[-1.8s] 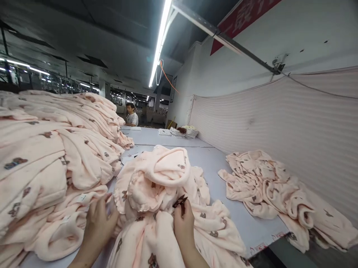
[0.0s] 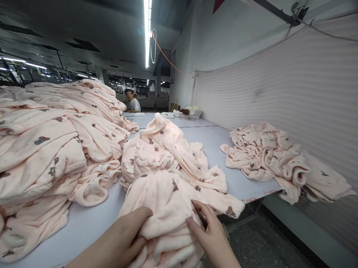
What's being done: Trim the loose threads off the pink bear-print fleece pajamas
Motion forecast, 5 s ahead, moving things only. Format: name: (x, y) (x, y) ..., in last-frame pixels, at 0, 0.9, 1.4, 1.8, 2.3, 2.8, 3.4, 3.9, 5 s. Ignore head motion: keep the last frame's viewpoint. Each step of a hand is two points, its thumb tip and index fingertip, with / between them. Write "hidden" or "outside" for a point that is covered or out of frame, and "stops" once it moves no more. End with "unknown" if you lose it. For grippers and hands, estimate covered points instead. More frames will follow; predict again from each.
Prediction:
pink bear-print fleece pajama garment: (167, 190) (172, 183) (171, 182) (172, 180) (172, 178) (173, 180) (177, 183) stops
black thread snips: (201, 217) (199, 210) (191, 211) (197, 212) (190, 205) (189, 206) (216, 205) (216, 221) (204, 212)
left hand: (139, 239)/(146, 236) (178, 199)/(176, 201) (175, 201)/(171, 199) (174, 204)/(172, 193) (173, 191)/(181, 196) (178, 196)/(185, 200) (190, 219)/(190, 220) unknown
right hand: (191, 221)/(191, 206) (193, 213)/(189, 202) (188, 213)/(181, 205) (191, 212)/(187, 207) (187, 207)/(183, 198) (186, 206)/(183, 200) (213, 204)/(209, 200) (212, 221)/(209, 220) (200, 209)/(202, 213)

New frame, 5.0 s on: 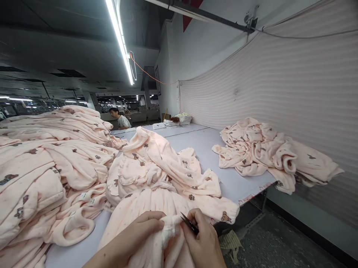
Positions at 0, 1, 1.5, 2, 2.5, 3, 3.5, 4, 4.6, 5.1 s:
black thread snips: (190, 224) (190, 228) (191, 233) (208, 225) (210, 233) (201, 241) (194, 240) (187, 236) (185, 227) (172, 234)
left hand: (162, 224)/(168, 225) (165, 226)/(170, 226) (169, 223)/(167, 228) (187, 250)/(190, 248) (177, 252)/(183, 237) (166, 238)/(173, 240) (162, 242)/(173, 234) (157, 243)/(162, 229) (156, 219)/(159, 228) (157, 223)/(162, 232)
right hand: (185, 222)/(188, 226) (184, 231)/(180, 223) (188, 232)/(185, 224) (201, 224)/(204, 230) (203, 233)/(199, 228) (195, 245)/(190, 239) (184, 237)/(180, 238) (174, 231)/(174, 236) (176, 227)/(177, 225) (172, 235)/(170, 221)

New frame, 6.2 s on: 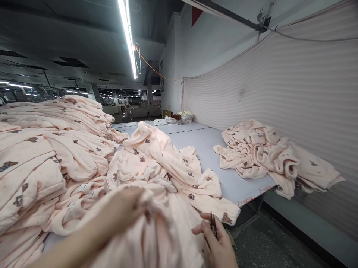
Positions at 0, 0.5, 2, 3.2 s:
pink bear-print fleece pajama garment: (157, 197) (154, 199) (146, 180) (146, 179)
black thread snips: (213, 226) (194, 241) (181, 216) (165, 210)
left hand: (146, 203)/(143, 205) (145, 217)/(155, 216) (151, 203)/(154, 197) (150, 202)/(154, 204)
right hand: (202, 220)/(199, 218) (186, 233)/(184, 234) (174, 211)/(175, 210) (164, 212)/(164, 205)

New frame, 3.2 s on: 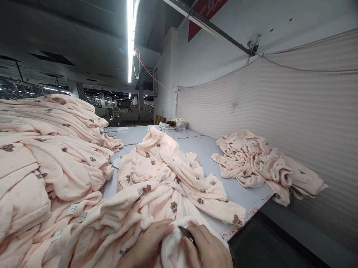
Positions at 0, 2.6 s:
black thread snips: (188, 235) (214, 211)
left hand: (174, 227)/(177, 229) (135, 196)/(141, 184)
right hand: (188, 238)/(185, 227) (206, 210)/(203, 208)

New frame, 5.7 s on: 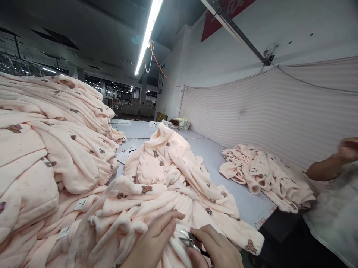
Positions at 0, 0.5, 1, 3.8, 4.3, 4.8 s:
pink bear-print fleece pajama garment: (165, 197) (167, 194) (178, 204) (190, 195) (188, 203) (196, 202)
left hand: (174, 219)/(182, 216) (176, 217)/(182, 220) (185, 264)/outside outside unknown

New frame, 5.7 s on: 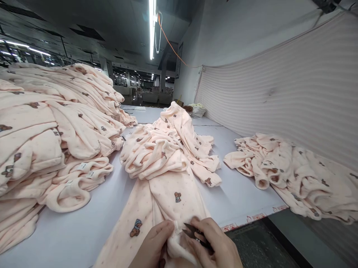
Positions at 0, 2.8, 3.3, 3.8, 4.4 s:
black thread snips: (197, 235) (198, 245) (197, 245) (203, 241) (203, 232)
right hand: (194, 236)/(189, 224) (197, 246)/(190, 237) (198, 250)/(190, 237) (204, 247)/(198, 232) (203, 237)/(196, 228)

